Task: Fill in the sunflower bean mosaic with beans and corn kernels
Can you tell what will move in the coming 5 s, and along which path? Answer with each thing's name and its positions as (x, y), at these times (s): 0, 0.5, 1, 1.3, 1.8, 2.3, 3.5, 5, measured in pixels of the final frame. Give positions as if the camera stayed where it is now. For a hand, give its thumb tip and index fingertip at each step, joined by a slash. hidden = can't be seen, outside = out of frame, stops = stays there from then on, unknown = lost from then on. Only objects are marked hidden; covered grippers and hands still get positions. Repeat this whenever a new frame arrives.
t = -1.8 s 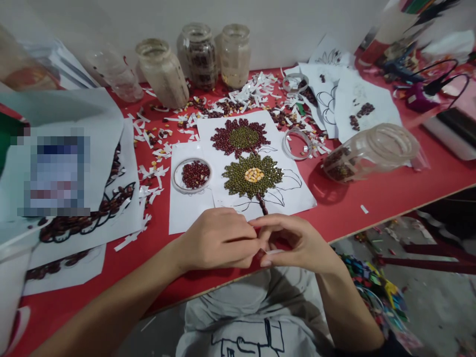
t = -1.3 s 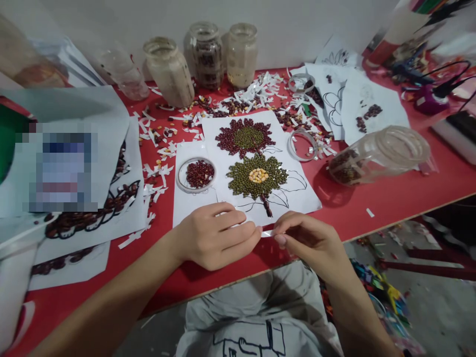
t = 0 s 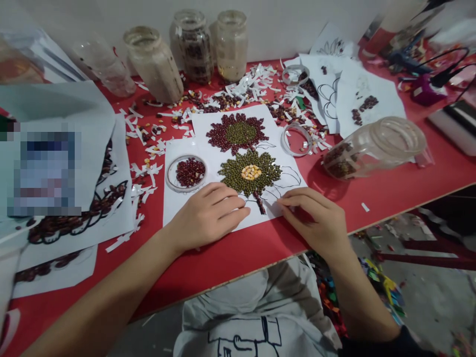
narrow white tape strip: (226, 241) (195, 248) stops
left hand: (243, 213)/(248, 214) (237, 207)/(246, 206) (237, 205)/(248, 206) (250, 207)/(256, 209) (259, 208)/(260, 208) (253, 201)/(263, 200) (266, 202)/(264, 204) (268, 202)/(268, 204)

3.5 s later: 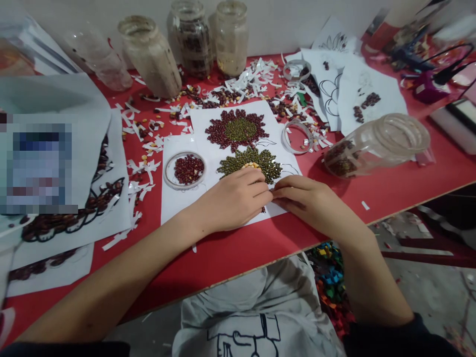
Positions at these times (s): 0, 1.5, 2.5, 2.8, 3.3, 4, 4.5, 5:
white tape roll: (297, 137) (297, 137) (297, 137) (298, 134) (252, 168) (252, 167) (234, 171) (232, 167)
left hand: (266, 200)/(263, 202) (268, 201)/(268, 202) (269, 201)/(265, 203) (268, 200)/(269, 202) (244, 171)/(243, 166) (242, 182)/(244, 179) (228, 184)/(238, 177) (220, 171)/(232, 153)
right hand: (279, 197)/(270, 202) (286, 202)/(279, 203) (299, 187)/(286, 185) (289, 147)/(285, 145) (267, 192)/(261, 188) (290, 144)/(276, 179) (273, 164)/(266, 177) (263, 166)/(253, 180)

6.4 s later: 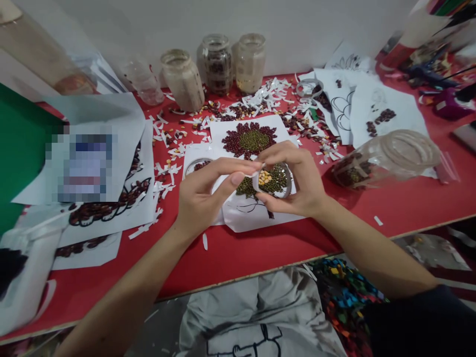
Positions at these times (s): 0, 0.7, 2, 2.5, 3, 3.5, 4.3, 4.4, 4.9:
white tape roll: (272, 180) hidden (312, 127) (261, 169) (264, 184) (294, 161) (301, 164) stops
short white tape piece: hidden hidden (252, 177) (247, 153) (257, 158) (253, 165) (252, 178) (252, 179) (256, 198)
left hand: (244, 177)/(259, 177) (262, 183)/(258, 190) (252, 183)/(252, 183) (251, 179)/(248, 155) (256, 187)/(257, 161) (245, 183)/(254, 170) (242, 181)/(254, 179) (243, 181)/(254, 178) (251, 200)/(257, 185)
right hand: (254, 196)/(257, 171) (260, 189)/(261, 191) (302, 124)/(305, 116) (278, 157)/(274, 157) (279, 177)/(256, 145) (292, 144)/(291, 142) (257, 175)/(257, 181) (257, 176)/(256, 182) (261, 199)/(260, 201)

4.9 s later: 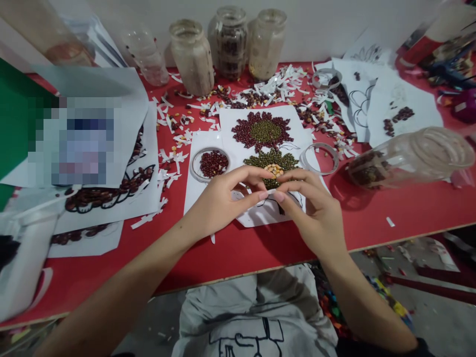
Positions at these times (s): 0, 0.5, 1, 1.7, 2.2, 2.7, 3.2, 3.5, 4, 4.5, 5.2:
short white tape piece: (271, 192) (268, 198) (267, 198) (265, 199) (271, 189) (275, 189) (271, 191) (274, 192) (257, 199) (256, 204) (258, 206)
left hand: (266, 194)/(272, 179) (263, 196)/(276, 178) (265, 198)/(282, 184) (259, 195)/(256, 163) (260, 187)/(254, 165) (267, 191)/(265, 169) (264, 189)/(266, 177) (267, 192)/(270, 180) (244, 199)/(251, 201) (250, 212)/(250, 213) (247, 210)/(248, 212)
right hand: (277, 193)/(275, 196) (273, 200)/(270, 203) (268, 200)/(267, 202) (269, 202)/(266, 206) (277, 200)/(284, 190) (283, 195)/(296, 184) (278, 199)/(285, 192) (278, 197)/(293, 185) (275, 205)/(277, 189) (271, 205)/(258, 188) (277, 203)/(259, 186)

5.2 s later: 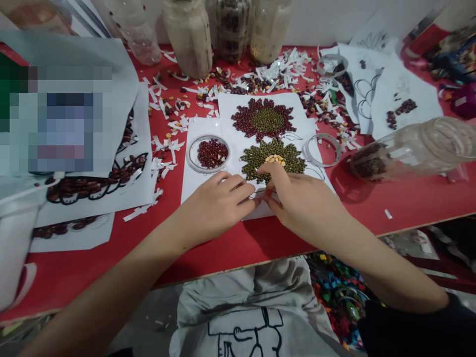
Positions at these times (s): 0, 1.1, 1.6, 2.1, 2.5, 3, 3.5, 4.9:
left hand: (248, 202)/(249, 204) (252, 203)/(246, 205) (251, 203)/(256, 203) (257, 199)/(260, 201) (258, 196)/(258, 200) (262, 196)/(260, 200) (258, 197)/(257, 200) (267, 220)/(268, 231)
right hand: (279, 195)/(261, 177) (276, 205)/(255, 192) (295, 199)/(292, 176) (307, 160)/(305, 139) (296, 160)/(296, 136) (294, 161)/(294, 142) (292, 163)/(290, 143) (293, 164)/(290, 144)

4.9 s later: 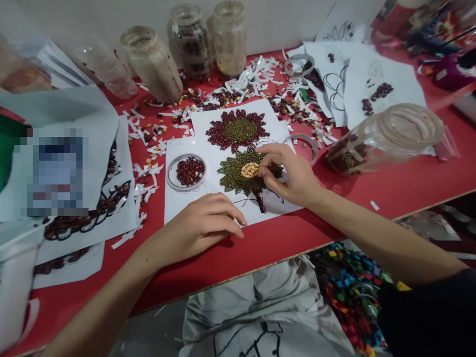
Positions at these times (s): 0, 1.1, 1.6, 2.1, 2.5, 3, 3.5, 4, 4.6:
left hand: (240, 233)/(243, 244) (239, 204)/(235, 212) (233, 204)/(238, 213) (238, 204)/(236, 211) (241, 204)/(240, 209) (238, 205)/(239, 209) (236, 205)/(239, 208) (234, 205)/(239, 208) (239, 208)/(240, 211)

